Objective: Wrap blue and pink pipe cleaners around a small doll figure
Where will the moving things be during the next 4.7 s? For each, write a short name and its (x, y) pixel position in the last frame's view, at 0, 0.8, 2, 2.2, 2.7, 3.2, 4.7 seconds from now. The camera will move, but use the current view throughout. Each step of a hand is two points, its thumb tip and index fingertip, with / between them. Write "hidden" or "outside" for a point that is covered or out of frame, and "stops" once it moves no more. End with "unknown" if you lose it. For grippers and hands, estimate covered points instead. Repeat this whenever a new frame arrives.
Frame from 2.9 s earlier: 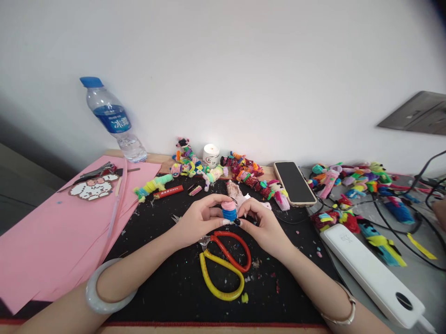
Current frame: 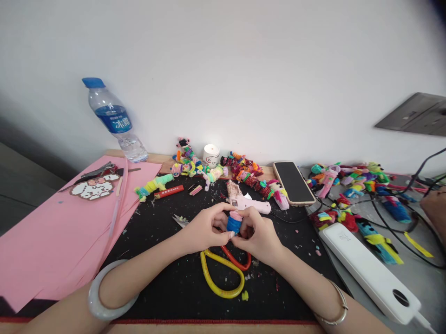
small blue and pink pipe cleaner doll: (234, 223) (235, 220) (235, 224) (234, 224) (233, 223) (234, 221) (227, 207)
left hand: (233, 236)/(239, 213) (233, 231)/(240, 207) (234, 237)/(242, 219) (234, 237)/(242, 220) (234, 236)/(241, 219) (232, 235)/(239, 218) (228, 215)/(231, 199)
right hand: (234, 235)/(236, 219) (232, 234)/(233, 205) (231, 239)/(234, 215) (231, 239)/(233, 215) (230, 239)/(232, 215) (231, 236)/(232, 213) (236, 222)/(239, 205)

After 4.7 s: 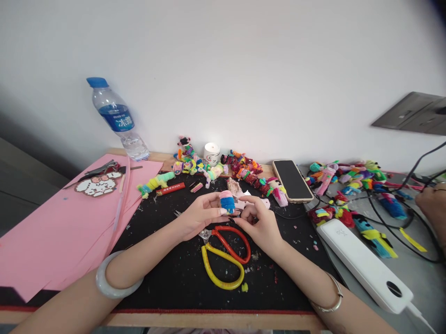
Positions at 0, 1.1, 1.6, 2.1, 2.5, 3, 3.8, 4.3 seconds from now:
small blue and pink pipe cleaner doll: (227, 202) (228, 204) (226, 199) (226, 199) (228, 205) (230, 207) (229, 208) (211, 186)
left hand: (228, 210)/(232, 195) (228, 212)/(233, 197) (227, 207)/(229, 192) (227, 207)/(227, 191) (230, 214)/(229, 197) (232, 210)/(228, 201) (229, 215)/(228, 204) (211, 192)/(209, 181)
right hand: (236, 218)/(239, 201) (239, 215)/(241, 222) (242, 212)/(248, 222) (237, 217)/(236, 213) (237, 218)/(236, 213) (237, 219)/(237, 212) (241, 215)/(236, 204) (244, 213)/(238, 204)

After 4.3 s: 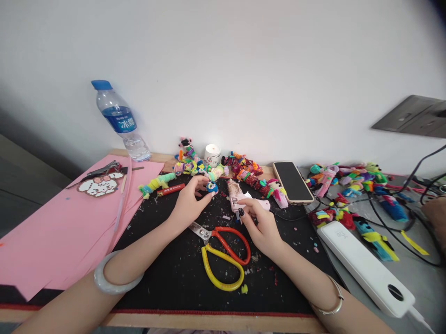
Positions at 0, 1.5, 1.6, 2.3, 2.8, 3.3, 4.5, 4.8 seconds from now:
short whitish stick: hidden hidden hidden hidden hidden (169, 165) (230, 210) (230, 208)
left hand: (212, 193)/(210, 182) (194, 176)/(196, 182) (189, 172)/(192, 173) (138, 175)/(135, 165) (130, 179)/(129, 171) (172, 165)/(171, 159) (226, 203)/(226, 205) (212, 195)/(212, 177)
right hand: (244, 214)/(238, 205) (244, 213)/(237, 206) (244, 213)/(238, 206) (243, 214)/(236, 209) (242, 214)/(236, 213) (243, 214)/(237, 214) (239, 219)/(237, 224) (241, 215)/(236, 216)

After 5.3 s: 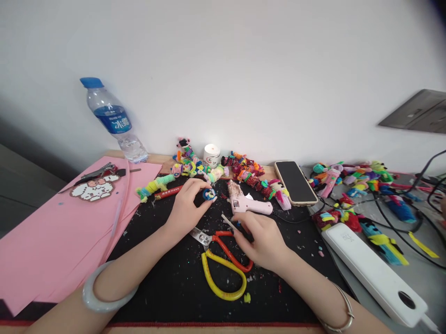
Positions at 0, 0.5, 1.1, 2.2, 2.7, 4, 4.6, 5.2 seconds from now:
small blue and pink pipe cleaner doll: (209, 194) (196, 182) (181, 173) (200, 187) (202, 194) (206, 198) stops
scissors with red and yellow handles: (217, 252) (217, 251) (217, 248) (258, 215) (244, 221) (243, 222) (242, 224) (242, 226)
left hand: (209, 197)/(212, 189) (203, 184)/(195, 175) (189, 175)/(182, 168) (208, 190)/(204, 183) (210, 196)/(208, 189) (212, 200)/(212, 193) (209, 198)/(210, 191) (209, 199)/(208, 199)
right hand: (236, 230)/(232, 221) (230, 271)/(231, 250) (242, 265)/(228, 249) (237, 224)/(247, 225) (237, 230)/(249, 222) (238, 226)/(252, 228) (237, 227)/(246, 221) (238, 230)/(246, 228)

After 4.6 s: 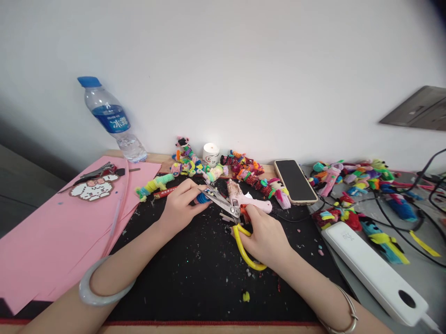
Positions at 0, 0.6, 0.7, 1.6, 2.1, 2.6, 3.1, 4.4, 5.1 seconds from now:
small blue and pink pipe cleaner doll: (203, 197) (203, 198) (203, 198) (201, 199) (202, 199) (202, 199) (202, 199) (186, 181) (200, 189)
scissors with red and yellow handles: (241, 223) (241, 225) (241, 225) (239, 223) (239, 221) (239, 220) (239, 220) (243, 216) (215, 255)
left hand: (208, 197)/(209, 190) (208, 198)/(206, 198) (209, 198)/(206, 198) (206, 197)/(210, 193) (209, 199)/(208, 199) (208, 200)/(204, 206) (209, 200)/(203, 207) (195, 180)/(193, 180) (206, 190)/(204, 187)
right hand: (236, 226)/(245, 220) (237, 229)/(245, 227) (236, 228)/(245, 228) (237, 229)/(242, 219) (237, 226)/(245, 220) (238, 225)/(244, 217) (237, 225)/(244, 218) (242, 220)/(249, 221) (221, 265)/(226, 250)

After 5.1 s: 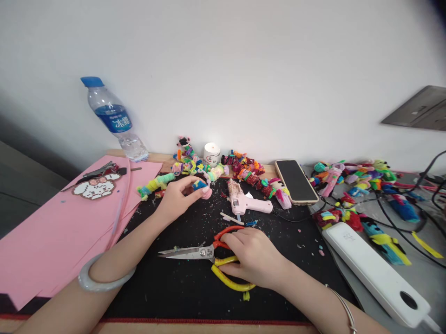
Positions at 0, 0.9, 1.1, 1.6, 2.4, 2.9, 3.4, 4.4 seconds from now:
small blue and pink pipe cleaner doll: (201, 188) (209, 205) (212, 208) (214, 210) hidden hidden hidden hidden
short whitish stick: (229, 218) (229, 218) (227, 217) (227, 220) (230, 224) (228, 220) (228, 217) (237, 226)
left hand: (207, 189)/(205, 186) (215, 212)/(214, 204) (217, 216)/(216, 207) (218, 218)/(219, 206) (228, 223)/(228, 223) (224, 217)/(231, 220) (226, 214)/(228, 219) (232, 231)/(229, 235)
right hand: (222, 265)/(227, 249) (236, 229)/(229, 222) (238, 222)/(231, 215) (240, 220)/(234, 221) (239, 226)/(232, 226) (236, 228)/(232, 223) (237, 226)/(231, 228) (242, 217)/(245, 233)

